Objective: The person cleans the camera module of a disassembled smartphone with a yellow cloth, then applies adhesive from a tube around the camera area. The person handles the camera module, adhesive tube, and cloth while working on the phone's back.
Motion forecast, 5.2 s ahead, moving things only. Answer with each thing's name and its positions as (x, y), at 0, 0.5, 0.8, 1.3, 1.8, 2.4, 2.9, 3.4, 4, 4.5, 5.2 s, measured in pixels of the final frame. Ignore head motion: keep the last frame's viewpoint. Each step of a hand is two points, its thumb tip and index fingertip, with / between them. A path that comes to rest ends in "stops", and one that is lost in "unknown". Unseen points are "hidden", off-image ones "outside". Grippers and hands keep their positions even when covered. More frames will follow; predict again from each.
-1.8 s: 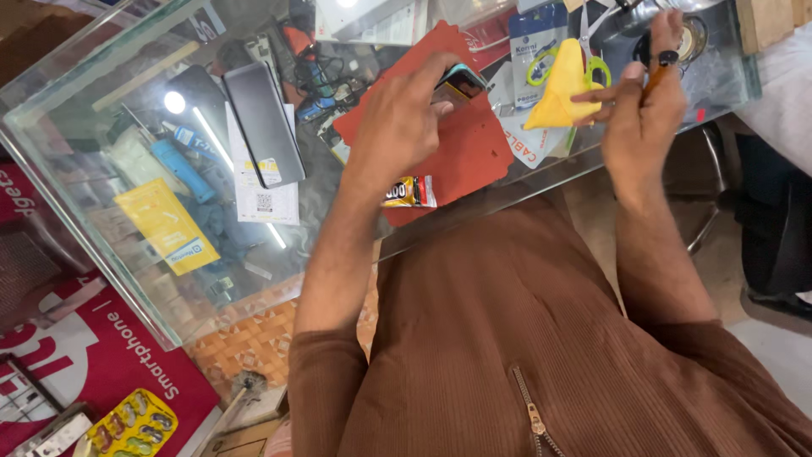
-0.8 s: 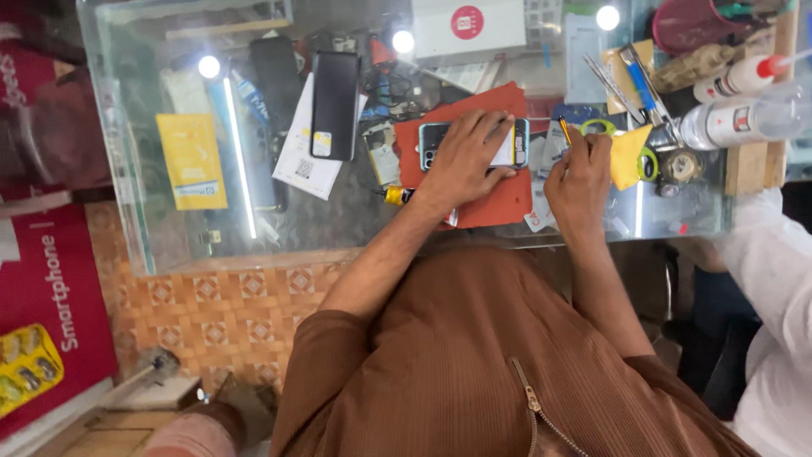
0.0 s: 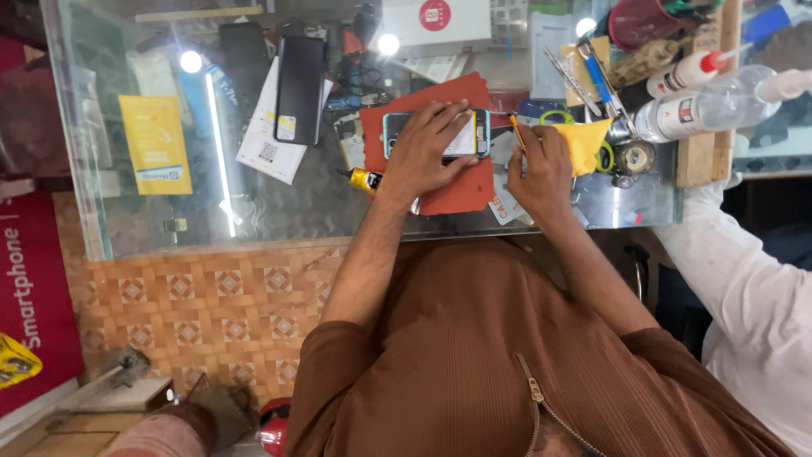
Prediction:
yellow T-7000 adhesive tube: (378, 185) (378, 185) (378, 185) (378, 186) (402, 175) (394, 184) (415, 173) stops
left hand: (474, 165)/(466, 112) (467, 150)/(463, 109) (381, 136)/(376, 130) (361, 201)/(367, 170) (379, 190)/(373, 185) (375, 172)/(364, 167) (434, 115)/(434, 102) (429, 110)/(429, 99) (438, 112)/(440, 103) (475, 156)/(476, 145) (473, 185)/(476, 169)
right hand: (518, 150)/(520, 125) (521, 141)/(526, 114) (465, 158)/(472, 154) (401, 196)/(401, 177) (428, 187)/(417, 178) (414, 190)/(427, 185) (586, 170)/(585, 181) (494, 185)/(501, 183) (468, 224)/(476, 225) (559, 194)/(563, 194) (520, 189)/(529, 184)

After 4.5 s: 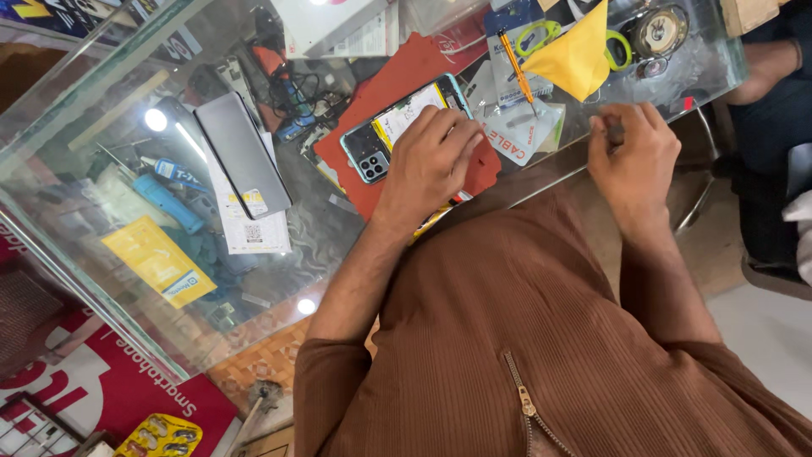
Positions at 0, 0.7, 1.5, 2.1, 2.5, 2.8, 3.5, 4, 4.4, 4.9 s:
orange precision screwdriver: (516, 69) (516, 69) (519, 65) (504, 125) (485, 122) (477, 96) (476, 95) (477, 100) (472, 92) (470, 94)
left hand: (480, 140)/(475, 129) (491, 170)/(488, 153) (460, 142)/(458, 131) (463, 145)/(464, 134) (467, 132)/(463, 110) (444, 123)/(457, 103) (438, 125)/(452, 97) (412, 106)/(409, 76) (400, 98)/(398, 72) (407, 103)/(398, 69)
right hand: (597, 120)/(602, 118) (545, 133)/(554, 124) (529, 83)/(538, 68) (492, 136)/(549, 113) (484, 127)/(517, 113) (481, 101)/(509, 82) (474, 103)/(510, 78) (467, 105)/(498, 80) (475, 102)/(502, 70) (472, 100)/(500, 78)

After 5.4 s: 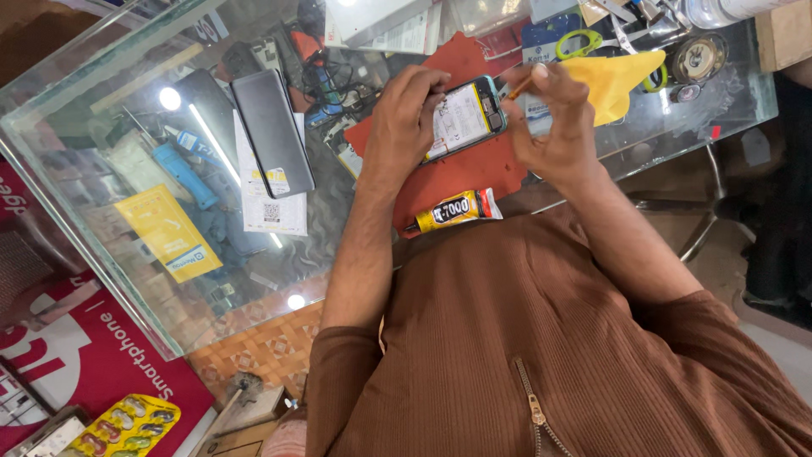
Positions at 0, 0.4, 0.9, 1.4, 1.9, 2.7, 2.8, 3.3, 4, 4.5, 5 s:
orange precision screwdriver: (521, 88) (540, 53) (510, 65) stops
yellow cloth: (613, 81) (613, 81) (613, 81) (594, 112) (593, 125) (576, 113) stops
green-handled scissors: (618, 42) (618, 42) (618, 42) (618, 42) (611, 41) (516, 92) (505, 85) (502, 82) (480, 96) (531, 74) (497, 89)
left hand: (438, 94)/(442, 77) (439, 121)/(454, 93) (438, 122)/(456, 96) (444, 118)/(454, 96) (436, 102)/(439, 76) (523, 83)/(533, 67) (508, 74)/(519, 69) (488, 66)/(504, 70) (453, 73)/(470, 84) (413, 97)/(407, 82) (448, 101)/(435, 93)
right hand: (508, 102)/(542, 77) (526, 78)/(563, 35) (522, 103)/(525, 82) (594, 119)/(590, 101) (634, 73)/(636, 56) (555, 92)/(550, 79) (556, 92)/(552, 79) (502, 124)/(516, 71) (474, 132)/(484, 101) (534, 104)/(549, 67) (525, 111)/(523, 67)

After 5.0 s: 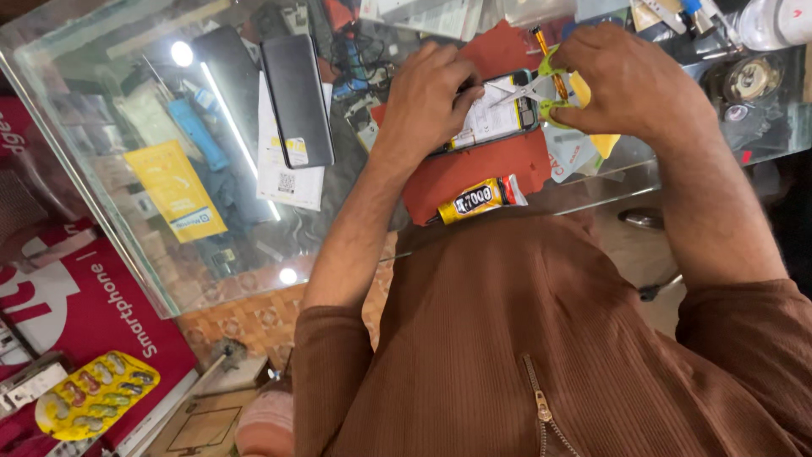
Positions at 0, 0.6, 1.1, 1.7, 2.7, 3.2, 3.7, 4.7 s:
green-handled scissors: (533, 90) (526, 86) (518, 85) (514, 81) (509, 79) (510, 78) (537, 76) (596, 72)
left hand: (481, 95)/(469, 86) (473, 91)/(469, 83) (472, 76)/(468, 65) (470, 73)/(457, 71) (470, 69)/(450, 75) (470, 69)/(448, 75) (469, 77)/(464, 64) (477, 99)/(479, 82)
right hand: (555, 116)/(560, 71) (551, 108)/(558, 67) (539, 106)/(547, 60) (529, 101)/(541, 64) (520, 103)/(534, 64) (518, 101)/(531, 62) unknown

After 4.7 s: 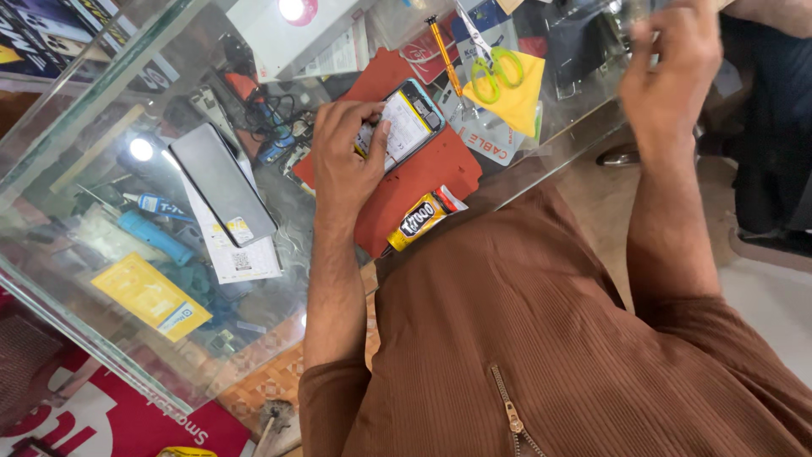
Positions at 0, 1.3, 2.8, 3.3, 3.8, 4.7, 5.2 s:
left hand: (385, 124)/(379, 109) (372, 113)/(372, 100) (367, 103)/(365, 92) (368, 102)/(366, 92) (369, 100)/(363, 88) (368, 94)/(358, 82) (368, 97)/(360, 97)
right hand: (640, 31)/(651, 32) (613, 69)/(620, 69) (512, 13)/(511, 4) unknown

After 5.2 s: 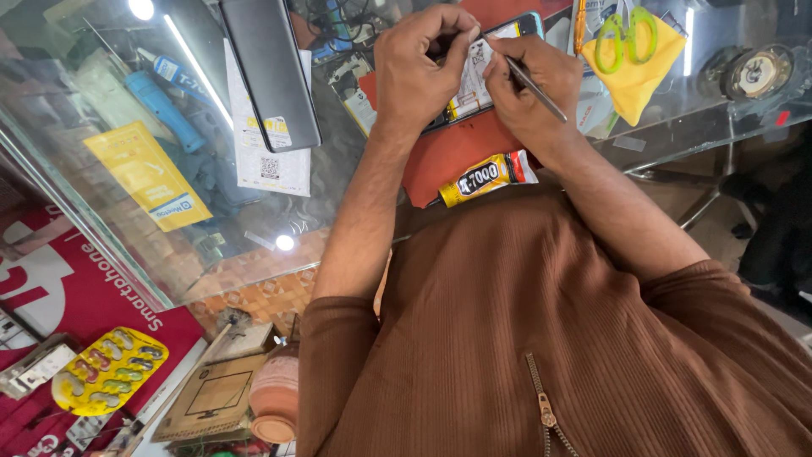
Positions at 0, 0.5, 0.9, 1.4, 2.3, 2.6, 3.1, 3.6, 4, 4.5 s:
right hand: (494, 54)/(500, 47) (495, 57)/(500, 49) (489, 60)/(492, 49) (486, 62)/(489, 55) (488, 63)/(489, 54) (488, 61)/(491, 52) (486, 61)/(490, 55) (485, 63)/(486, 57) (493, 59)/(494, 52) (487, 60)/(487, 54)

